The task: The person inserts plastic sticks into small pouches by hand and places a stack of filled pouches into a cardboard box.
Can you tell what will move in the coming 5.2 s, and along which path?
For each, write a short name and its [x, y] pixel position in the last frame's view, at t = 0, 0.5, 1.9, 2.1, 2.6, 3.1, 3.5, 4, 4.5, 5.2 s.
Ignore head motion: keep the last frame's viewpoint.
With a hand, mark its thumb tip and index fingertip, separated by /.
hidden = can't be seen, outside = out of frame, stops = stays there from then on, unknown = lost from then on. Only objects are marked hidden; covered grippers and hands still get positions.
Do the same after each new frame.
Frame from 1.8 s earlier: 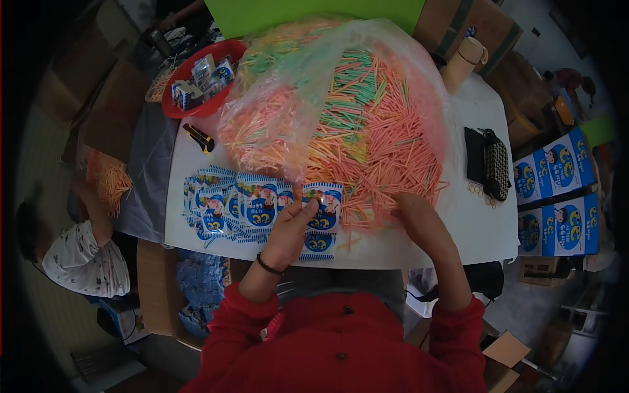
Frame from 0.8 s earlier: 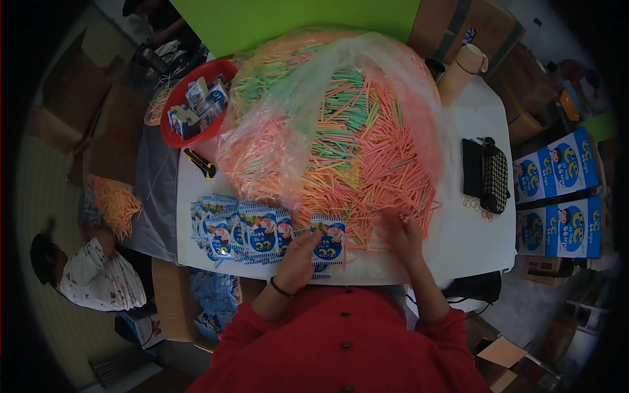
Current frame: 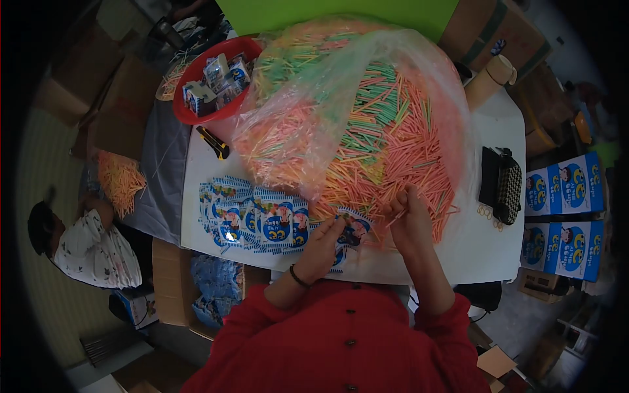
blue printed pouch: [353, 228] [370, 241] [365, 226] [343, 252] [281, 221] [287, 226] stops
bunch of pink plastic sticks: [398, 211] [386, 225] [374, 217] hidden hidden hidden hidden hidden hidden hidden
blue printed pouch: hidden hidden hidden hidden [332, 246] [332, 246] [331, 246] [352, 243] [361, 235] [361, 235]
blue printed pouch: hidden hidden hidden hidden hidden hidden hidden hidden [327, 249] [324, 237]
bunch of pink and orange plastic sticks: hidden hidden hidden hidden hidden hidden [395, 217] [419, 217] [399, 227] [367, 244]
left hand: [343, 223]/[356, 222] [361, 237]/[374, 240] [361, 231]/[370, 205] [345, 252]/[343, 223] [323, 253]/[306, 239] [334, 250]/[310, 235] [330, 246]/[329, 237] [343, 241]/[341, 218] [321, 223]/[318, 202] [328, 231]/[326, 218]
right hand: [415, 190]/[409, 192] [388, 215]/[376, 213] [382, 228]/[388, 208] [383, 245]/[386, 237] [408, 240]/[402, 225] [376, 230]/[369, 217] [392, 225]/[391, 213] [427, 201]/[421, 193] [402, 225]/[403, 220] [369, 247]/[365, 238]

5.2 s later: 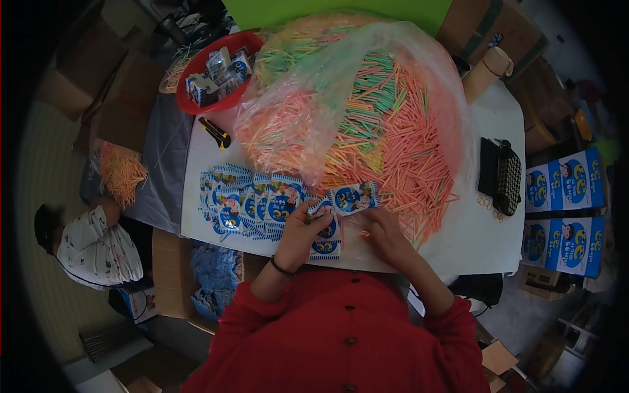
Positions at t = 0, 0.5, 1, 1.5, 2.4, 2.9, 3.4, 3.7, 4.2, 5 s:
blue printed pouch: [322, 221] [341, 227] [339, 240] [354, 229] [353, 232] [358, 241] [354, 241] [357, 235] stops
bunch of pink and orange plastic sticks: [366, 230] [386, 226] [387, 228] [390, 214] [400, 216] [389, 215] [384, 221] [376, 221] [391, 220] [389, 223]
left hand: [327, 216]/[325, 203] [348, 225]/[348, 203] [350, 233]/[351, 215] [345, 218]/[354, 218] [350, 238]/[355, 231] [357, 248]/[362, 239] [352, 248]/[364, 223] [362, 245]/[372, 230] [359, 246]/[365, 238] [355, 246]/[365, 239]
right hand: [368, 233]/[364, 223] [400, 209]/[399, 201] [404, 209]/[402, 204] [382, 220]/[377, 213] [410, 206]/[397, 205] [382, 222]/[375, 229] [374, 230]/[369, 239] [371, 224]/[367, 224] [394, 219]/[382, 222] [401, 204]/[393, 202]

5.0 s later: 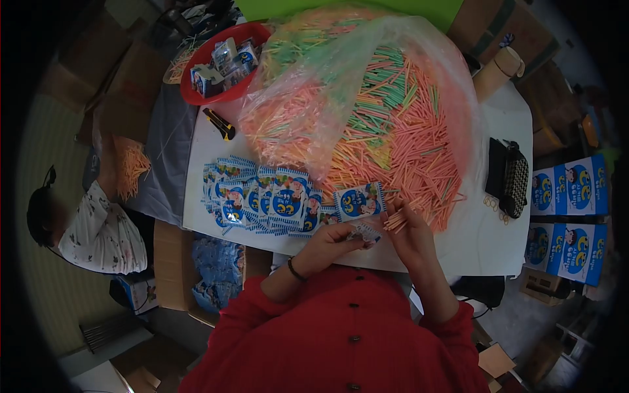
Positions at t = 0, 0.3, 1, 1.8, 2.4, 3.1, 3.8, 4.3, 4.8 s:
stack of filled blue pouches: [287, 201] [287, 201] [287, 201] [287, 201] [286, 203] [273, 236] [268, 247] [269, 239] [268, 233]
left hand: [360, 244]/[370, 236] [367, 247]/[376, 239] [361, 240]/[369, 221] [361, 238]/[365, 214] [281, 213]/[256, 186] [276, 253]/[248, 220] [275, 268]/[252, 226] [275, 265]/[259, 235] [283, 267]/[235, 222]
right hand: [408, 202]/[400, 200] [395, 212]/[385, 211] [374, 229]/[366, 225] [373, 231]/[377, 222] [302, 230]/[310, 210] [288, 250]/[285, 218] [280, 250]/[275, 212] [276, 262]/[279, 205] [277, 250]/[275, 196]

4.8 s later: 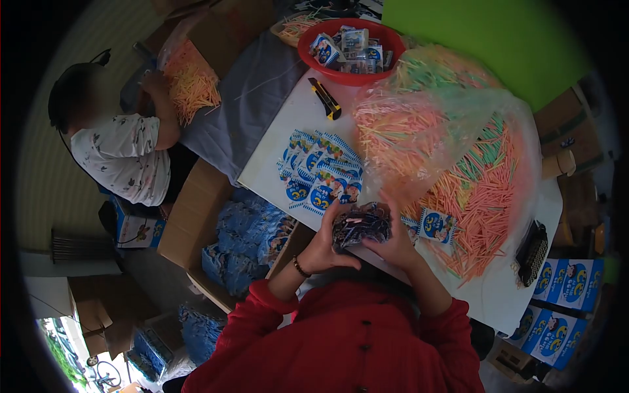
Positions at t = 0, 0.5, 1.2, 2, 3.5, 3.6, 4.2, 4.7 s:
stack of filled blue pouches: [362, 225] [357, 224] [361, 225] [353, 218] [372, 233] [357, 236] [233, 206] [234, 200]
left hand: [361, 263]/[336, 201] [357, 250]/[332, 197] [363, 247]/[345, 196] [358, 242]/[347, 195] [366, 248]/[373, 232] [347, 255]/[347, 237] [242, 202]/[233, 191] [240, 198]/[219, 179]
right hand: [359, 245]/[380, 194] [362, 250]/[373, 197] [369, 242]/[375, 193] [357, 232]/[348, 218] [373, 246]/[390, 205] [366, 248]/[389, 200] [368, 237]/[377, 197] [365, 214]/[371, 203]

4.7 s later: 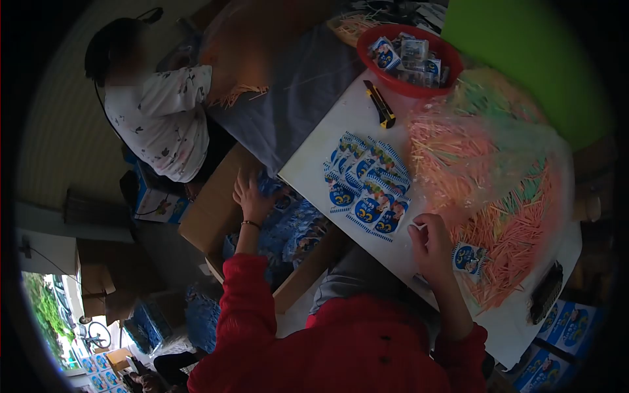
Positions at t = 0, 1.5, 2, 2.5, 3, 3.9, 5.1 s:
stack of filled blue pouches: [369, 184] [382, 217] [391, 233] [386, 220] [388, 223] [387, 208] [279, 215]
left hand: [277, 191]/[258, 169] [379, 244]/[363, 175] [384, 256]/[374, 194] [388, 243]/[365, 175] [381, 248]/[372, 189] [390, 231]/[395, 189] [290, 214]/[270, 200]
right hand: [410, 232]/[417, 221] [384, 241]/[420, 197] [389, 248]/[418, 206] [385, 251]/[400, 197] [388, 245]/[417, 187] [376, 230]/[400, 183] [343, 265]/[337, 228]

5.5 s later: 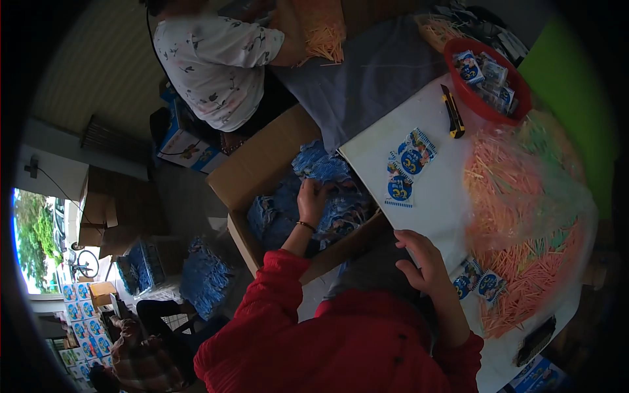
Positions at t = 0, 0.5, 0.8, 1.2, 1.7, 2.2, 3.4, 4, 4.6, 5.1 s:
small bunch of blue pouches: [408, 166] [408, 166] [412, 164] [396, 182] [411, 196] [409, 205] hidden hidden hidden hidden
left hand: [327, 187]/[316, 182] [389, 162]/[372, 144] [419, 158]/[408, 141] [388, 185]/[377, 174] [408, 201]/[399, 177] [400, 205]/[404, 187] [492, 288]/[501, 282] [506, 282]/[511, 281] [510, 286]/[509, 289] [512, 282]/[511, 287]
right hand: [397, 264]/[399, 234] [437, 192]/[443, 187] [433, 169]/[444, 162] [418, 175]/[424, 173] [416, 196]/[419, 180] [417, 208]/[413, 191] [450, 338]/[448, 332] [532, 313]/[538, 304] [526, 309]/[532, 301] [540, 310]/[542, 303]

